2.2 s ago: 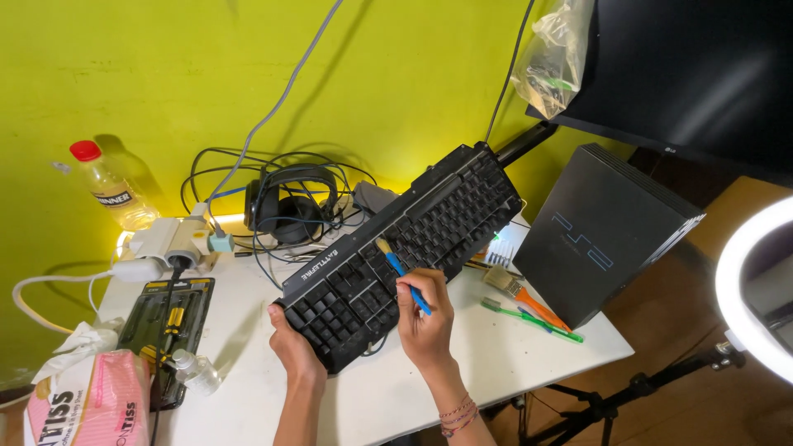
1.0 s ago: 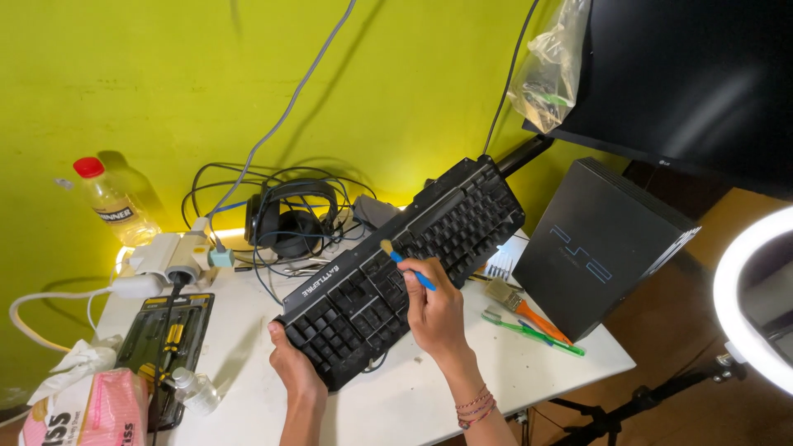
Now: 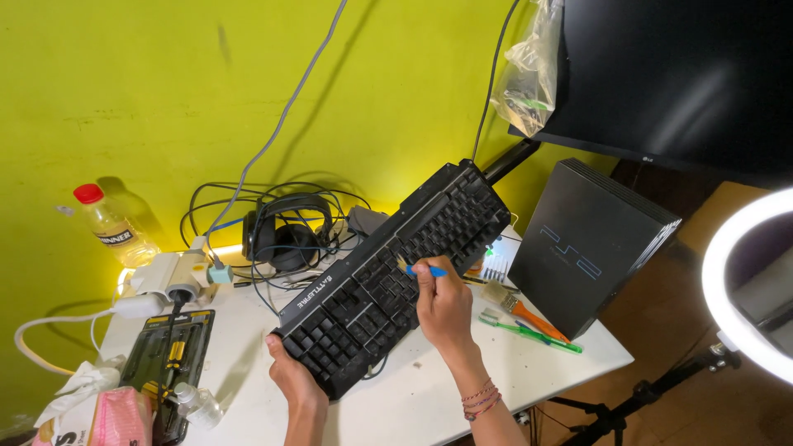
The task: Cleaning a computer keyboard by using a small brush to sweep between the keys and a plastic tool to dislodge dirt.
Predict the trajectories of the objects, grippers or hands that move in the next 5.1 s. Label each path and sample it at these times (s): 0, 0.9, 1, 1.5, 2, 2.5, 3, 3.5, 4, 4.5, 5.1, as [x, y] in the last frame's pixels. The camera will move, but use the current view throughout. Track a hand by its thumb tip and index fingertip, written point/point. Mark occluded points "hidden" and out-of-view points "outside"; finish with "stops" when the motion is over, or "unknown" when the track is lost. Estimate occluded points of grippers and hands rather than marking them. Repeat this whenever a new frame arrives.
small blue-handled brush: [420, 269] [421, 264] [408, 258] [426, 263] [434, 287] [422, 277] [432, 254] [436, 255] [441, 258] [462, 252] [450, 263]
right hand: [422, 270]/[415, 273] [421, 268]/[410, 265] [410, 268]/[398, 261] [429, 269]/[418, 263] [437, 281]/[432, 292] [425, 277]/[418, 283] [432, 264]/[423, 254] [436, 256]/[428, 256] [440, 259]/[434, 261] [462, 254]/[455, 251] [449, 264]/[441, 260]

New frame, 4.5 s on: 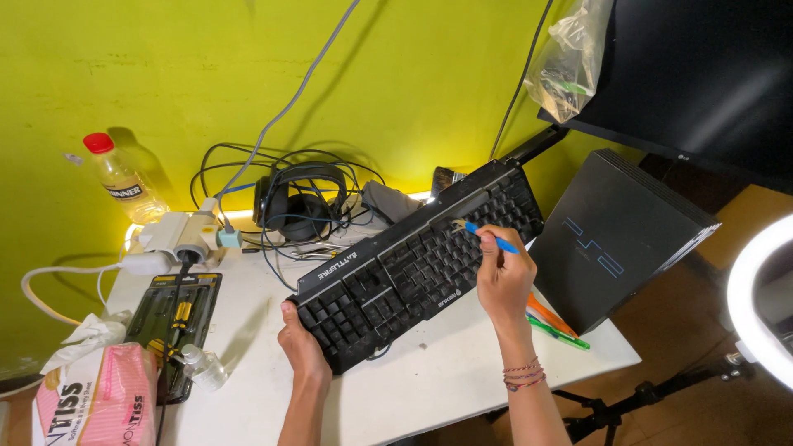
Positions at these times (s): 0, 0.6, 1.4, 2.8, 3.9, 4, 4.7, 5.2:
black computer keyboard: [416, 265] [417, 265] [413, 263] [405, 252] stops
small blue-handled brush: [486, 235] [471, 246] [474, 261] [470, 276] [480, 261] [484, 257] [487, 272] [483, 269]
right hand: [486, 237]/[477, 234] [470, 247]/[461, 243] [475, 249]/[472, 259] [476, 274]/[464, 278] [478, 263]/[469, 260] [481, 257]/[474, 254] [489, 260]/[480, 275] [484, 261]/[478, 272]

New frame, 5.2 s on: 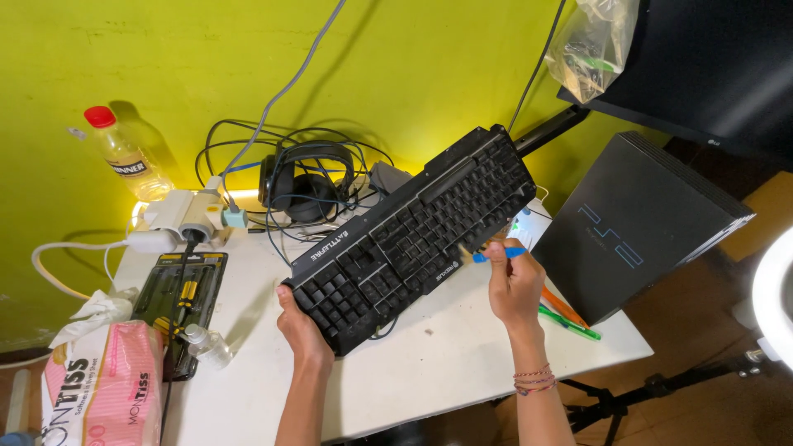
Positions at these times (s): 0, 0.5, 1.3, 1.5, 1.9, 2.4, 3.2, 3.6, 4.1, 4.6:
small blue-handled brush: [492, 255] [496, 258] [512, 246] [503, 242] [519, 239] [505, 249] [519, 243] [522, 241] [517, 244] [484, 269]
right hand: [493, 247]/[487, 258] [495, 249]/[492, 262] [520, 239]/[504, 249] [506, 235]/[495, 240] [524, 231]/[512, 237] [508, 236]/[497, 248] [517, 233]/[515, 242] [518, 232]/[516, 241] [514, 240]/[512, 243] [483, 256]/[476, 273]

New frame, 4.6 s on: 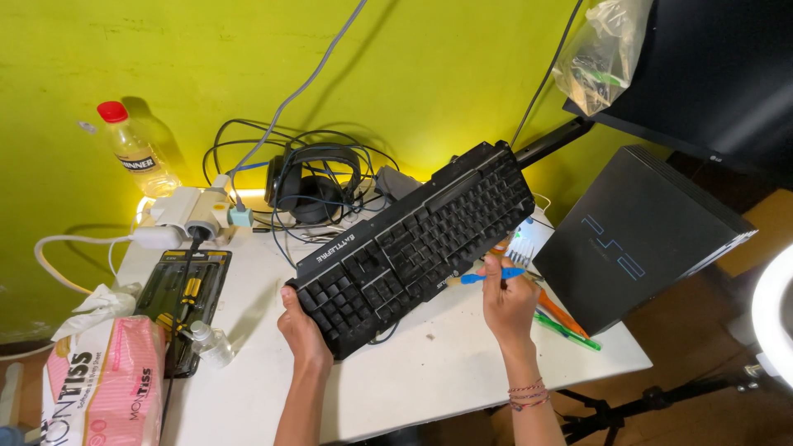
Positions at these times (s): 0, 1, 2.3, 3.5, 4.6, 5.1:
small blue-handled brush: [488, 275] [469, 280] [472, 278] [470, 275] [477, 273] [486, 257]
right hand: [488, 262]/[480, 279] [451, 275]/[459, 287] [473, 264]/[476, 295] [465, 276]/[461, 271] [469, 274]/[467, 269] [475, 259]/[473, 250]

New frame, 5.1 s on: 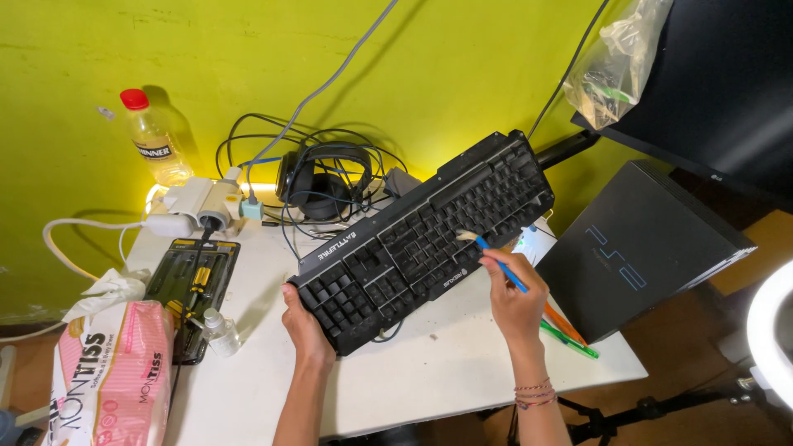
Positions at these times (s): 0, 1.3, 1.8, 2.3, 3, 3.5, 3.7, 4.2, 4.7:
black computer keyboard: [420, 243] [418, 233] [422, 233] [436, 241] [451, 220] [434, 229] [432, 230] [435, 233] [426, 237]
small blue-handled brush: [494, 260] [512, 257] [502, 262] [491, 287] [487, 290] [471, 296] [466, 298] [467, 301] [461, 303]
left hand: [283, 286]/[318, 285] [277, 289]/[314, 280] [277, 289]/[315, 280] [282, 285]/[322, 276] [287, 311]/[333, 304] [413, 330]/[396, 356] [420, 314]/[414, 329] [484, 226]/[446, 174] [475, 195]/[424, 206]
right hand: [484, 262]/[482, 253] [510, 265]/[494, 259] [479, 261]/[491, 274] [463, 273]/[480, 252] [458, 269]/[475, 278] [438, 276]/[455, 271] [433, 280]/[456, 287] [436, 282]/[456, 256] [429, 284]/[447, 266]

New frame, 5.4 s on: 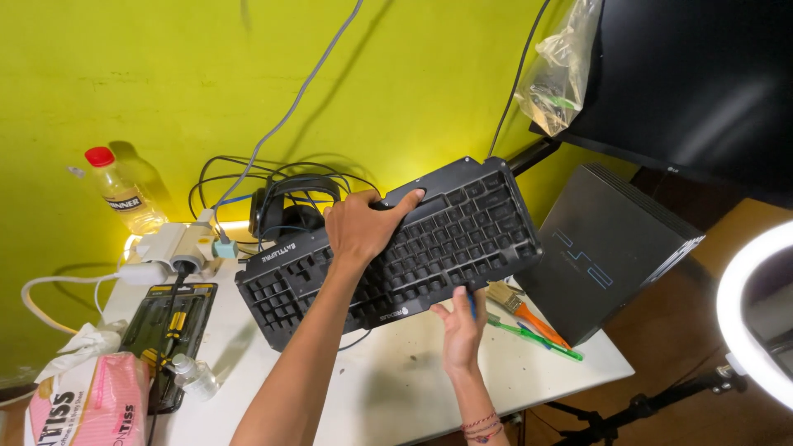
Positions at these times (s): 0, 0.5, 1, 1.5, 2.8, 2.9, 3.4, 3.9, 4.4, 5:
black computer keyboard: [390, 253] [389, 256] [392, 258] [393, 258] [393, 266] [392, 265] [399, 255] [408, 244] [415, 242] [426, 208]
small blue-handled brush: [472, 300] [526, 316] [524, 306] [500, 298] [491, 256] [482, 257] [498, 302] [470, 329] [448, 299] [469, 271]
left hand: [420, 190]/[369, 221] [427, 198]/[378, 222] [427, 194]/[381, 223] [424, 199]/[392, 229] [440, 206]/[394, 236] [438, 206]/[393, 235] [431, 198]/[388, 229] [435, 189]/[399, 220] [436, 190]/[398, 219] [395, 162]/[371, 209]
right hand: [461, 290]/[461, 278] [512, 331]/[526, 309] [521, 312]/[518, 298] [498, 294]/[488, 288] [490, 254]/[475, 249] [479, 255]/[467, 258] [505, 306]/[477, 305] [487, 314]/[461, 336] [457, 292]/[432, 298] [419, 257]/[449, 278]

